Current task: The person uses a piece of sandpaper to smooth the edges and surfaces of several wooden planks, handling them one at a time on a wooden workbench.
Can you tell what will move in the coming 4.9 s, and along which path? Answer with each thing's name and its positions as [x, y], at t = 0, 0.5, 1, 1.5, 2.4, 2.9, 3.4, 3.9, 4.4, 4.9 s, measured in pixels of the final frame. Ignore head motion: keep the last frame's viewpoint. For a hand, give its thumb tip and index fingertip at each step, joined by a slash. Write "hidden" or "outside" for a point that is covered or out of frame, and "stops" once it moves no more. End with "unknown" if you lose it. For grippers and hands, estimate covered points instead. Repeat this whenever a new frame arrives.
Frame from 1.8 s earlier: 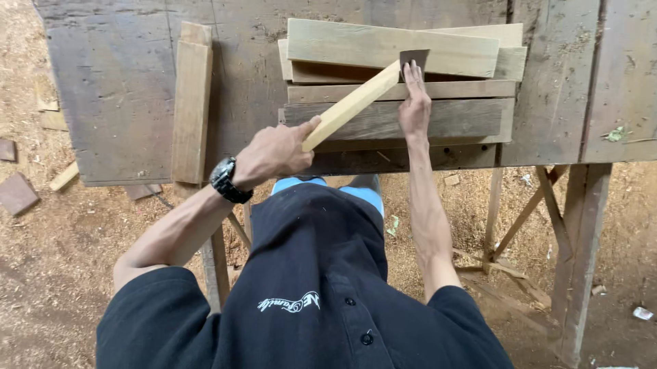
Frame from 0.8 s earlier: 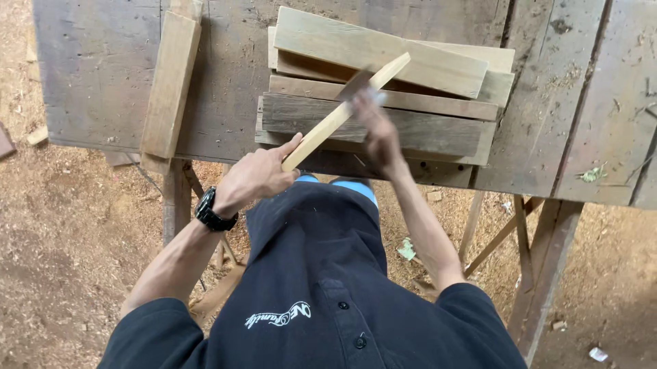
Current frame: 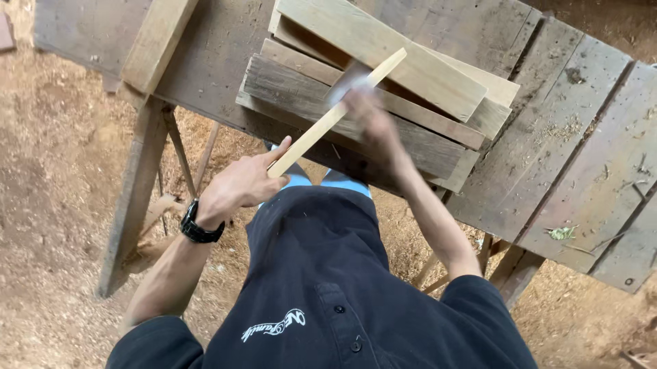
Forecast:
pale yellow wooden plank: [337, 112] [338, 112] [334, 113] [333, 119] [327, 113] [323, 112] [335, 115] [332, 111] stops
dark brown sandpaper piece: [349, 84] [355, 77] [344, 84] [355, 85] [358, 93] [343, 90] [338, 96] [337, 86] [351, 77] [359, 87]
left hand: [286, 179]/[287, 132] [287, 182]/[287, 136] [274, 181]/[275, 136] [261, 168]/[276, 123] [235, 143]/[270, 107] [236, 149]/[265, 113] [278, 165]/[288, 121] [288, 170]/[288, 142] [278, 156]/[275, 149] [274, 149]/[271, 148]
right hand: [366, 114]/[349, 95] [381, 90]/[361, 82] [371, 97]/[352, 88] [366, 104]/[352, 91] [344, 129]/[327, 105] [328, 128]/[314, 110] [348, 136]/[332, 114] [353, 125]/[339, 103] [366, 110]/[349, 85] [376, 122]/[362, 98]

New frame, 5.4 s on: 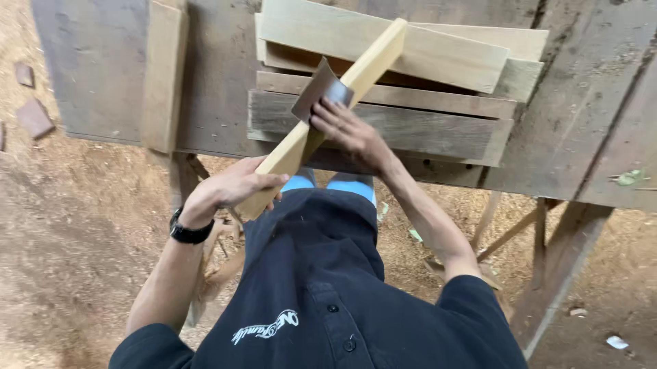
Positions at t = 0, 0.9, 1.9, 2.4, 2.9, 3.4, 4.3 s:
pale yellow wooden plank: [312, 129] [325, 135] [306, 134] [366, 119] [372, 136] [375, 143] [354, 117]
dark brown sandpaper piece: [322, 94] [343, 67] [420, 70] [394, 189] [352, 145] [449, 72] [377, 103]
left hand: [288, 181]/[287, 177] [300, 192]/[313, 199] [255, 175]/[267, 187] [295, 171]/[285, 132] [300, 192]/[299, 148] [316, 207]/[306, 168] [303, 167]/[300, 125]
right hand: [354, 108]/[338, 89] [363, 94]/[348, 87] [418, 100]/[405, 78] [397, 192]/[404, 189] [341, 158]/[340, 153] [431, 99]/[428, 96] [360, 105]/[358, 111]

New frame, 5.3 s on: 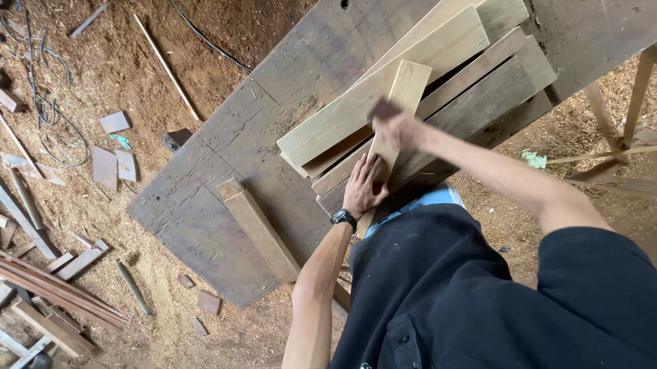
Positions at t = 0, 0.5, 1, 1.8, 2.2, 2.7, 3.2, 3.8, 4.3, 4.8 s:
pale yellow wooden plank: [386, 147] [395, 131] [397, 133] [391, 157] [399, 164] [401, 165] [396, 147] [404, 133] [405, 140] [404, 140]
dark brown sandpaper piece: [385, 112] [408, 67] [416, 63] [401, 78] [398, 137] [406, 156] [396, 136] [401, 135] [414, 85] [440, 53]
left hand: [385, 187]/[378, 161] [385, 187]/[381, 161] [385, 187]/[381, 161] [388, 188]/[382, 165] [393, 189]/[372, 169] [389, 190]/[368, 170] [383, 190]/[375, 169] [383, 186]/[376, 165] [382, 185]/[376, 165] [379, 190]/[372, 170]
right hand: [379, 130]/[382, 125] [398, 103]/[393, 93] [396, 112]/[395, 113] [391, 93]/[391, 100] [386, 147]/[388, 145] [393, 167]/[398, 172] [389, 144]/[392, 139] [402, 146]/[398, 139] [406, 105]/[408, 100] [410, 86]/[400, 78]

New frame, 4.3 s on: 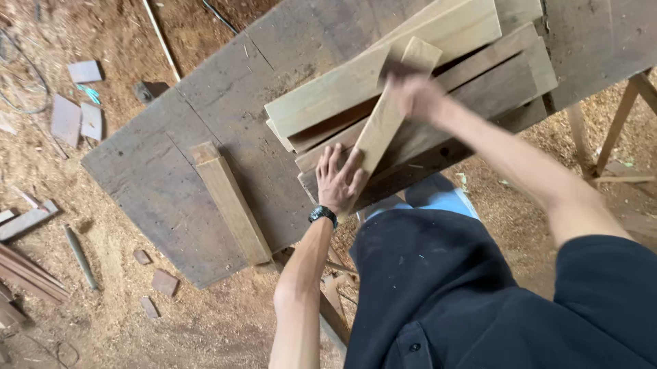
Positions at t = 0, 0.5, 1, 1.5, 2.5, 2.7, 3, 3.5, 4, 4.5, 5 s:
pale yellow wooden plank: [383, 122] [382, 123] [373, 127] [376, 118] [376, 129] [375, 136] [346, 229] stops
dark brown sandpaper piece: [401, 70] [429, 34] [405, 59] [379, 121] [411, 40] [405, 17] [376, 122] [368, 159] [383, 175] [388, 165] [396, 134]
left hand: [360, 173]/[355, 151] [356, 178]/[351, 156] [354, 176]/[347, 154] [356, 172]/[347, 149] [361, 168]/[352, 145] [362, 160]/[349, 137] [347, 138]/[353, 107] [349, 161]/[354, 150] [356, 174]/[368, 176] [381, 178]/[377, 172] [384, 148]/[386, 141]
right hand: [392, 90]/[394, 86] [396, 68]/[386, 59] [385, 79]/[381, 81] [372, 120]/[379, 122] [382, 69]/[387, 71] outside/[400, 4] [399, 119]/[390, 114] [391, 149]/[384, 144] [403, 165]/[399, 168] [405, 171]/[392, 157] [387, 154]/[381, 153]

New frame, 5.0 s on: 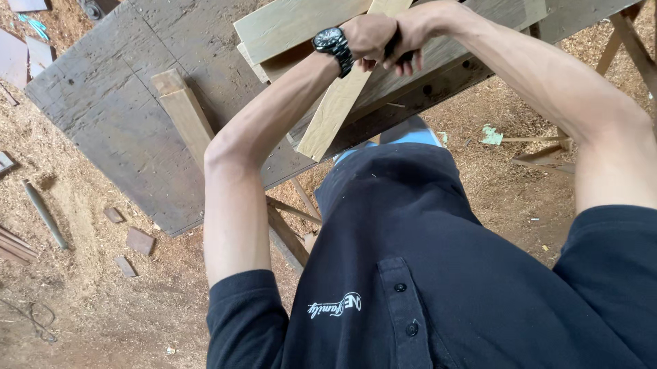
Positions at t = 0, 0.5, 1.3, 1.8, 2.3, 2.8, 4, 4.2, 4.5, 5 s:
dark brown sandpaper piece: [395, 43] [383, 42] [374, 34] [368, 34] [373, 39] [375, 43] [374, 51] [358, 124] [366, 118] [366, 74]
left hand: [382, 62]/[384, 55] [382, 71]/[380, 40] [351, 37]/[352, 31] [353, 43]/[358, 38] [366, 48]/[357, 14] [358, 41]/[356, 45] [357, 48]/[360, 26] [355, 70]/[351, 41] [351, 109]/[359, 97] [354, 80]/[345, 58]
right hand: [385, 63]/[379, 65] [389, 59]/[386, 25] [386, 28]/[383, 31] [381, 25]/[390, 8] [372, 61]/[372, 50] [368, 64]/[373, 47] [378, 51]/[379, 40] [379, 67]/[382, 60] [378, 109]/[378, 105] [370, 74]/[376, 57]

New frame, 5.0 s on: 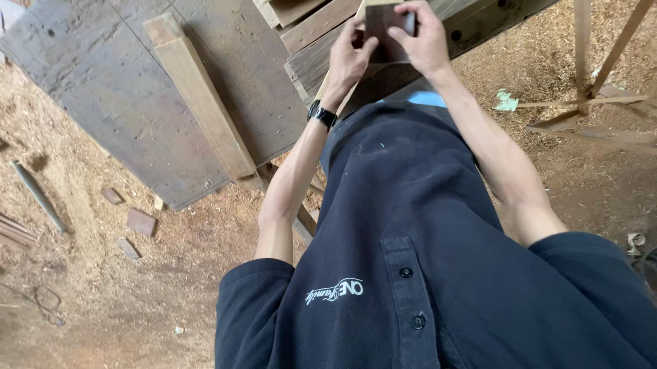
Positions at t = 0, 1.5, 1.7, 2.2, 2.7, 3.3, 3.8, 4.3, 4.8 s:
pale yellow wooden plank: [361, 26] outside outside outside outside outside outside outside outside
dark brown sandpaper piece: [388, 32] outside outside outside outside outside outside outside outside
left hand: [375, 39]/[366, 14] [355, 31]/[329, 9] [355, 27]/[329, 5] [354, 26]/[329, 6] [351, 29]/[325, 10] [351, 30]/[326, 10] [349, 30]/[329, 12] [349, 59]/[328, 20] [355, 59]/[328, 19]
right hand: [392, 32]/[401, 12] outside outside outside outside outside [374, 7]/[368, 12] outside outside

